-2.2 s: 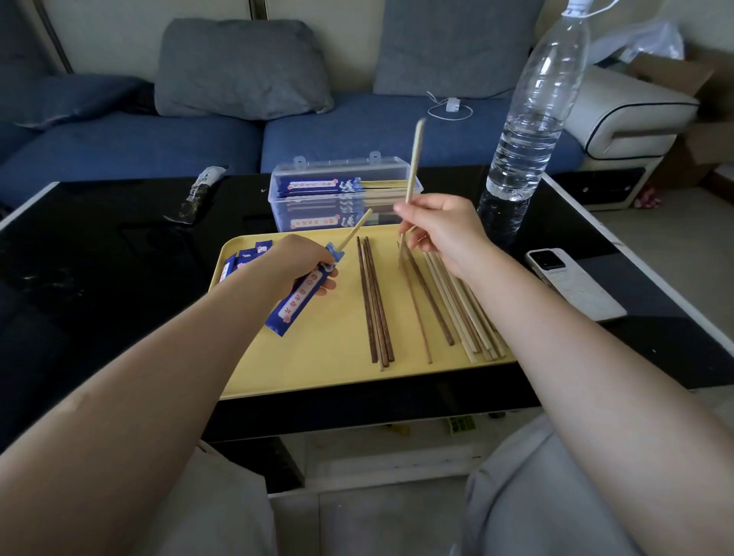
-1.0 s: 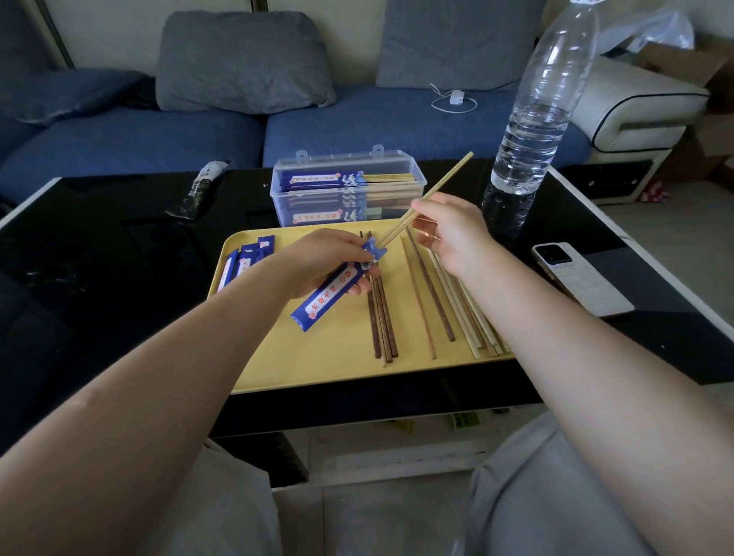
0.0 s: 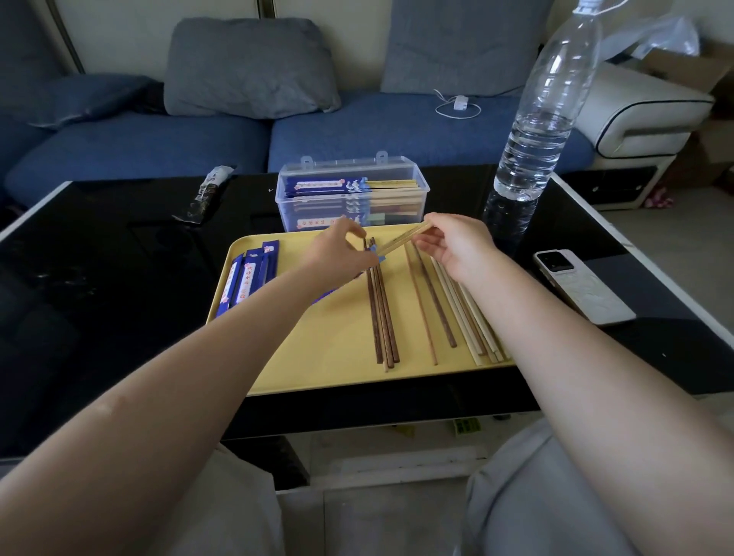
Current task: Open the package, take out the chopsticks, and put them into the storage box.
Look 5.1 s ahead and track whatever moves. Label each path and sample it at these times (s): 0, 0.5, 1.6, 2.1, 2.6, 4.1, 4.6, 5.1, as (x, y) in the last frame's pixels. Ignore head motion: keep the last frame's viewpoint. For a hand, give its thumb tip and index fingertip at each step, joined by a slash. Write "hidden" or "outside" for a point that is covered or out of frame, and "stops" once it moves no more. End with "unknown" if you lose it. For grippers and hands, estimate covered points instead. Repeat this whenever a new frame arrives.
blue paper chopstick sleeve: (328, 292) (290, 252) (326, 185) stops
blue paper chopstick sleeve: hidden hidden hidden hidden (267, 245) (324, 223) (370, 246) (348, 302)
pale bamboo chopstick: (392, 246) (389, 224) (378, 184) (378, 184) (378, 184) hidden hidden hidden
pale bamboo chopstick: (392, 243) (389, 221) (378, 181) (378, 181) (378, 181) hidden hidden hidden
left hand: (377, 255)/(366, 238) (338, 250)/(349, 239) (337, 211)/(320, 184) (314, 211)/(308, 218) (269, 280)/(272, 268) (296, 210)/(298, 219) (386, 255)/(376, 248) (373, 265)/(357, 283)
right hand: (426, 218)/(424, 220) (426, 208)/(426, 208) (384, 231)/(385, 180) (367, 214)/(366, 211) (377, 262)/(375, 279) (360, 225)/(356, 237) (388, 228)/(383, 242) (429, 280)/(432, 288)

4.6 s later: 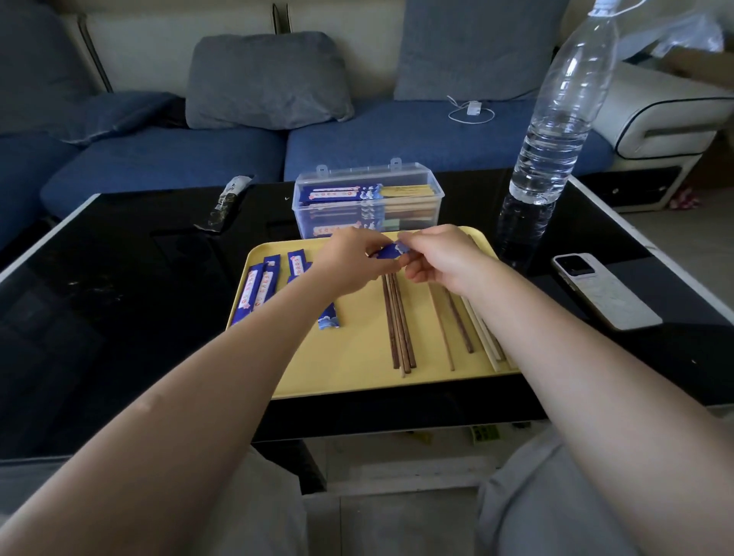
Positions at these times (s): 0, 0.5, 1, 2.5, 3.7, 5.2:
blue paper chopstick sleeve: (385, 251) (364, 307) (348, 295) (361, 303) (342, 306) (366, 309)
tan wooden chopstick: (439, 315) (439, 315) (436, 309) (445, 315) (457, 193) (385, 249)
dark brown wooden chopstick: (456, 312) (456, 312) (445, 309) (414, 301) stops
left hand: (402, 259)/(391, 253) (388, 270)/(373, 288) (375, 254)/(376, 277) (384, 277)/(383, 285) (389, 289)/(379, 289) (387, 280)/(380, 281)
right hand: (403, 233)/(398, 247) (444, 284)/(448, 292) (428, 288)/(434, 292) (440, 289)/(444, 292) (461, 188)/(443, 203) (433, 284)/(443, 290)

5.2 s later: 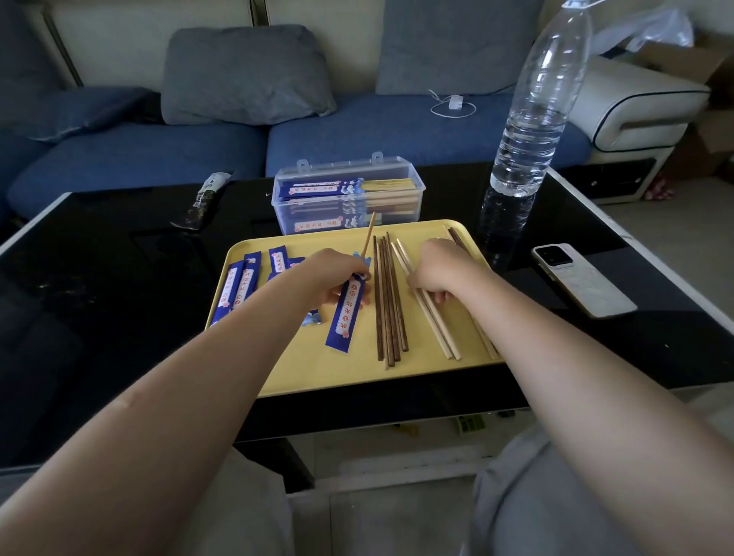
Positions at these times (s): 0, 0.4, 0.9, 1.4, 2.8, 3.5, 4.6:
blue paper chopstick sleeve: (349, 304) (347, 300) (347, 303) (347, 304) (345, 295) (349, 286) (266, 208)
tan wooden chopstick: (367, 243) (365, 236) (370, 240) (369, 242) (399, 241) (399, 239) (368, 203)
tan wooden chopstick: (429, 298) (429, 298) (429, 298) (421, 277) (424, 198) (399, 235) (368, 200)
left hand: (370, 275)/(363, 276) (364, 265)/(362, 272) (367, 270)/(363, 276) (367, 274)/(363, 277) (372, 256)/(374, 270) (379, 250)/(382, 260) (316, 192)/(324, 195)
right hand: (415, 277)/(425, 283) (405, 238)/(396, 241) (418, 280)/(426, 284) (405, 255)/(421, 263) (434, 178)/(427, 189) (434, 198)/(426, 194) (423, 205)/(413, 209)

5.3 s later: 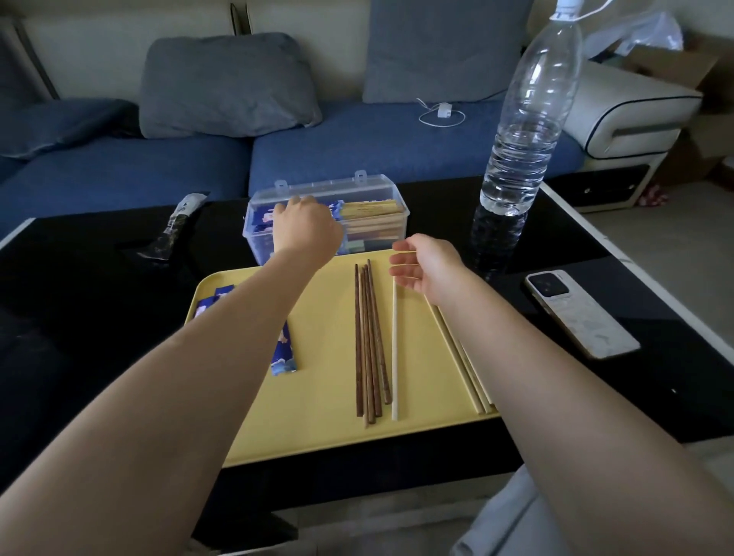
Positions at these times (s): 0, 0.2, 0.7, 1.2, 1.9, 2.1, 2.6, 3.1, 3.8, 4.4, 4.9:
blue paper chopstick sleeve: (321, 210) (298, 214) stops
blue paper chopstick sleeve: (282, 344) (282, 344) (282, 344) (297, 311) (352, 267) (356, 282) (316, 336) (319, 336) (320, 335) (334, 319) (340, 330)
pale bamboo chopstick: (395, 345) (395, 345) (395, 345) (395, 345) (395, 345) (395, 345) (405, 349) (398, 311) (438, 232) (388, 273) (390, 276)
left hand: (322, 215)/(318, 221) (332, 234)/(323, 221) (278, 305)/(274, 300) (287, 302)/(295, 279) (371, 272)/(352, 253) (363, 284)/(344, 279) (342, 303)/(329, 320) (343, 305)/(333, 320) (354, 303)/(347, 297) (368, 293)/(359, 285) (375, 288)/(367, 296)
right hand: (409, 244)/(394, 250) (405, 248)/(391, 253) (379, 270)/(365, 280) (374, 269)/(364, 277) (373, 252)/(366, 263) (369, 266)/(366, 284) (386, 325)/(383, 298) (407, 290)/(386, 296) (434, 229)/(414, 239) (400, 231)/(385, 260) (409, 245)/(397, 254)

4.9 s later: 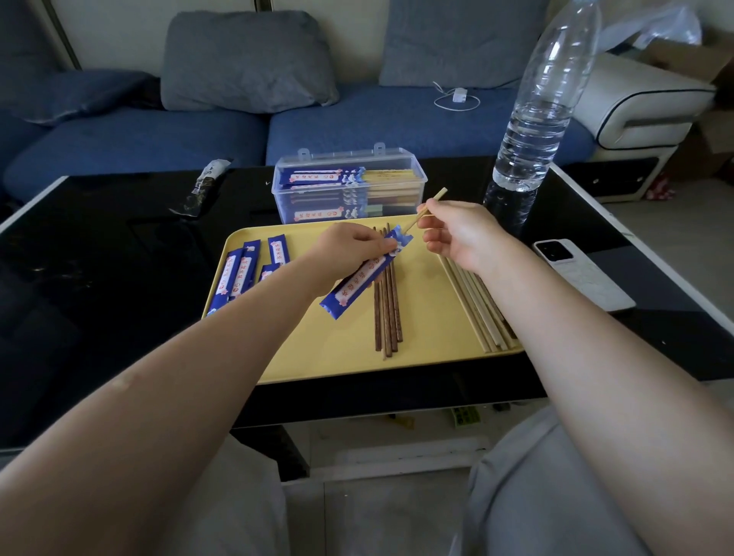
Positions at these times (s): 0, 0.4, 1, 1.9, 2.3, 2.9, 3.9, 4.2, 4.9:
blue paper chopstick sleeve: (362, 275) (350, 283) (351, 285) (340, 286) (341, 285) (355, 278) (269, 200) (352, 168) (322, 175)
pale bamboo chopstick: (412, 225) (390, 232) (367, 221) (391, 219) (392, 225) (399, 227) (365, 182) (375, 156) (377, 172)
pale bamboo chopstick: hidden (453, 292) (411, 249) (439, 191) (434, 207) (402, 228) (365, 184) (374, 158) (377, 175)
left hand: (397, 238)/(387, 247) (380, 254)/(359, 263) (366, 253)/(366, 253) (368, 254)/(371, 257) (370, 252)/(372, 258) (380, 248)/(384, 253) (317, 186)/(326, 192) (320, 173)/(330, 170) (347, 215)/(342, 190)
right hand: (428, 203)/(416, 212) (448, 271)/(457, 273) (405, 233)/(398, 237) (442, 186)/(431, 194) (437, 200)/(429, 208) (403, 223)/(401, 229) (399, 211)/(391, 225) (404, 222)/(394, 236) (398, 227)/(387, 238)

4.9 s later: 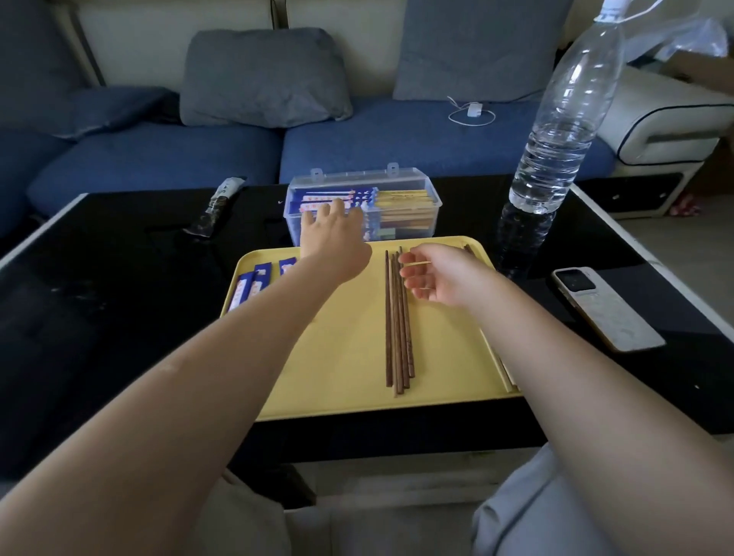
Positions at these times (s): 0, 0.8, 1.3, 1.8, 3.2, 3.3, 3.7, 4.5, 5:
blue paper chopstick sleeve: hidden (328, 318) (331, 321) (355, 304) (324, 317) (324, 316) (356, 284) (340, 323) (354, 324)
pale bamboo chopstick: hidden hidden hidden hidden (427, 285) (411, 300) (455, 187) (399, 251) (399, 257)
left hand: (359, 241)/(355, 215) (324, 291)/(344, 275) (323, 311)/(348, 274) (348, 298)/(366, 285) (369, 295)/(355, 297) (368, 294)/(354, 295) (366, 294)/(352, 295) (393, 282)/(385, 287) (385, 283)/(386, 295)
right hand: (411, 255)/(400, 265) (414, 291)/(426, 304) (483, 302)/(482, 268) (465, 300)/(459, 277) (425, 270)/(414, 249) (421, 263)/(406, 264) (437, 211)/(423, 221) (396, 245)/(395, 267) (416, 275)/(417, 286)

